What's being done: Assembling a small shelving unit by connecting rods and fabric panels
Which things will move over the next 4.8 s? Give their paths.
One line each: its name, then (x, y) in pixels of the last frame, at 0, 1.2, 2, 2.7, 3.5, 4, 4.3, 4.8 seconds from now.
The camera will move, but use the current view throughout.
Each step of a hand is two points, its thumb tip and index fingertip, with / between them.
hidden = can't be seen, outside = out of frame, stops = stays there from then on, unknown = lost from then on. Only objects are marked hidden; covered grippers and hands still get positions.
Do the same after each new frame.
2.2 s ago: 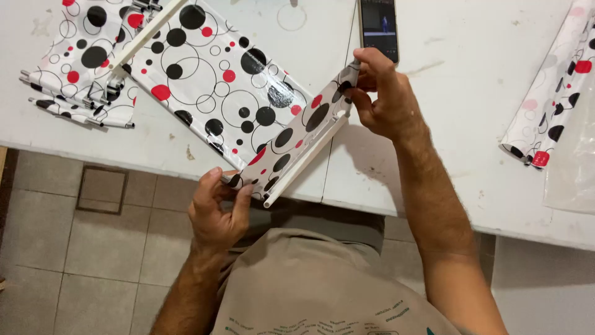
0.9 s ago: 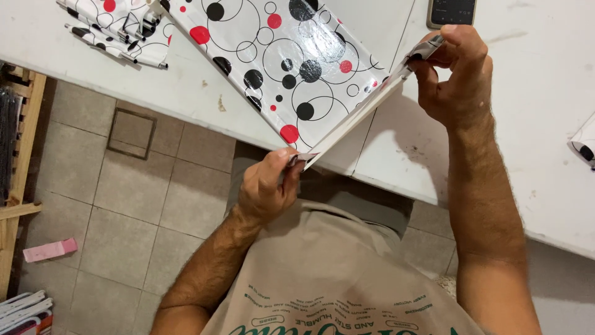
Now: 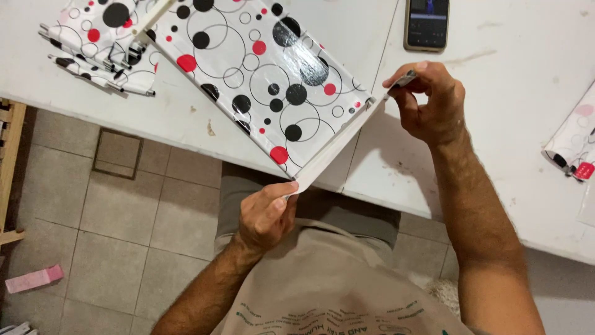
dotted fabric shelf with white plastic end bars: (260, 79) (280, 79) (360, 57) (360, 57) (360, 57) (377, 58) (382, 63) (454, 85)
dotted fabric side panel with rods: (342, 140) (416, 133) (504, 96) (504, 96) (504, 96) (526, 78) (536, 74) outside
dotted fabric side panel with rods: (98, 23) (98, 23) (98, 23) (98, 23) outside outside hidden outside
left hand: (295, 193)/(285, 202) (280, 140)/(286, 145) (321, 165)/(327, 149) (183, 21)/(172, 2) outside outside outside outside
right hand: (399, 83)/(418, 64) (414, 58)/(477, 2) (523, 96)/(511, 89) unknown

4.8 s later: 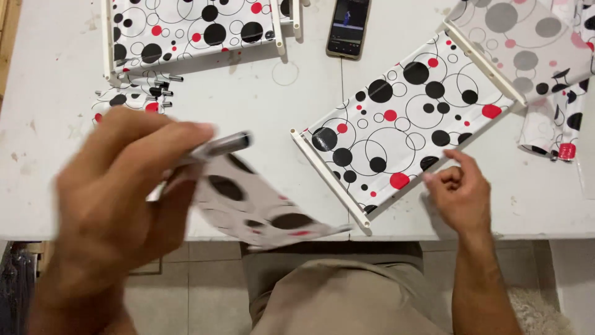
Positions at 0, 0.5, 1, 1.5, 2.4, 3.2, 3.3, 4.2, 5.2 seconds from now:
dotted fabric side panel with rods: (525, 42) (528, 66) stops
dotted fabric side panel with rods: (246, 200) (396, 150) (367, 163) (351, 157) (335, 151) (335, 153) (336, 152) (335, 143) (337, 120)
left hand: (201, 157)/(206, 125) (320, 99)/(326, 56) (297, 114)/(318, 78) (303, 100)/(314, 70) (297, 100)/(293, 79) (292, 108)/(284, 92) (291, 108)/(285, 92) (284, 101)/(287, 88) (285, 94)/(286, 91)
right hand: (425, 181)/(439, 154) (446, 194)/(490, 161) (412, 215)/(463, 180) (395, 211)/(435, 195) (389, 203)/(430, 178) (381, 210)/(416, 193) (381, 208)/(416, 192) (361, 220)/(384, 228) (372, 220)/(388, 228)

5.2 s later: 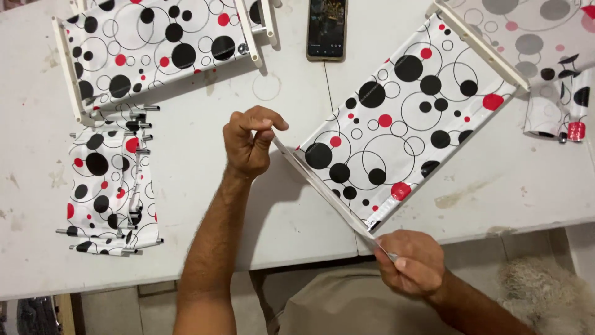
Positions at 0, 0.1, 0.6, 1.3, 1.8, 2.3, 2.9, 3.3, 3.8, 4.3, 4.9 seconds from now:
dotted fabric shelf with white plastic end bars: (400, 130) (400, 130) (402, 132) (370, 142) (340, 150) stops
dotted fabric side panel with rods: (532, 35) (532, 35) (542, 43) (514, 87) (490, 97) stops
dotted fabric side panel with rods: (325, 191) (327, 196) (338, 207) (250, 182) (200, 179) stops
left hand: (267, 130)/(267, 125) (270, 130)/(272, 125) (276, 146)/(282, 140) (250, 137)/(247, 121) (242, 139)/(247, 124) (240, 142)/(231, 118) (240, 140)/(246, 135) (237, 142)/(245, 143) (238, 142)/(244, 135) (236, 140)/(245, 135) (233, 139)/(245, 137)
right hand: (377, 248)/(395, 260) (377, 250)/(397, 259) (374, 252)/(379, 225) (325, 200)/(329, 190) (294, 70)/(310, 33) (331, 60)/(363, 15) (337, 77)/(336, 48) (337, 77)/(336, 46) (336, 76)/(338, 40) (322, 71)/(336, 16) (321, 68)/(331, 32)

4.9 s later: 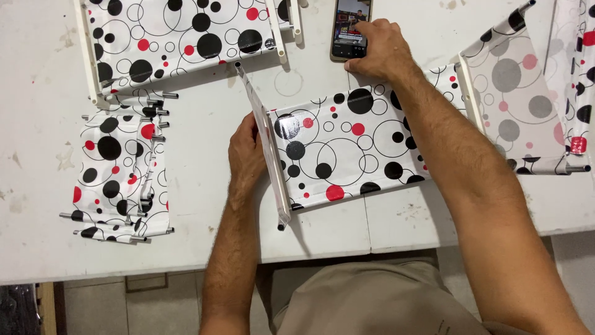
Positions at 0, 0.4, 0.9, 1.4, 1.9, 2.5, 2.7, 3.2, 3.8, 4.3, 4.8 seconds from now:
right hand: (346, 67)/(357, 33) (347, 67)/(366, 12) (345, 66)/(354, 24) (350, 66)/(359, 29) (358, 70)/(364, 31) (361, 73)/(363, 30) (361, 73)/(361, 37) (363, 72)/(362, 47) (362, 79)/(358, 44) stops

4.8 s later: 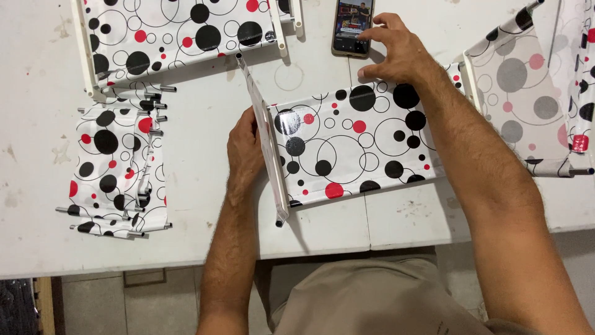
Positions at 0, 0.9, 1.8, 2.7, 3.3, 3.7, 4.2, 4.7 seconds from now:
left hand: (264, 121)/(271, 123) (263, 118)/(270, 108) (262, 118)/(268, 109) (263, 120)/(269, 117) (264, 116)/(268, 112) (263, 118)/(271, 117) (261, 120)/(268, 109) (262, 119)/(269, 113)
right hand: (361, 78)/(358, 40) (362, 78)/(362, 34) (362, 70)/(366, 24) (359, 67)/(361, 25) (353, 64)/(363, 16) (351, 64)/(364, 13) (352, 63)/(363, 14) (353, 64)/(359, 20)

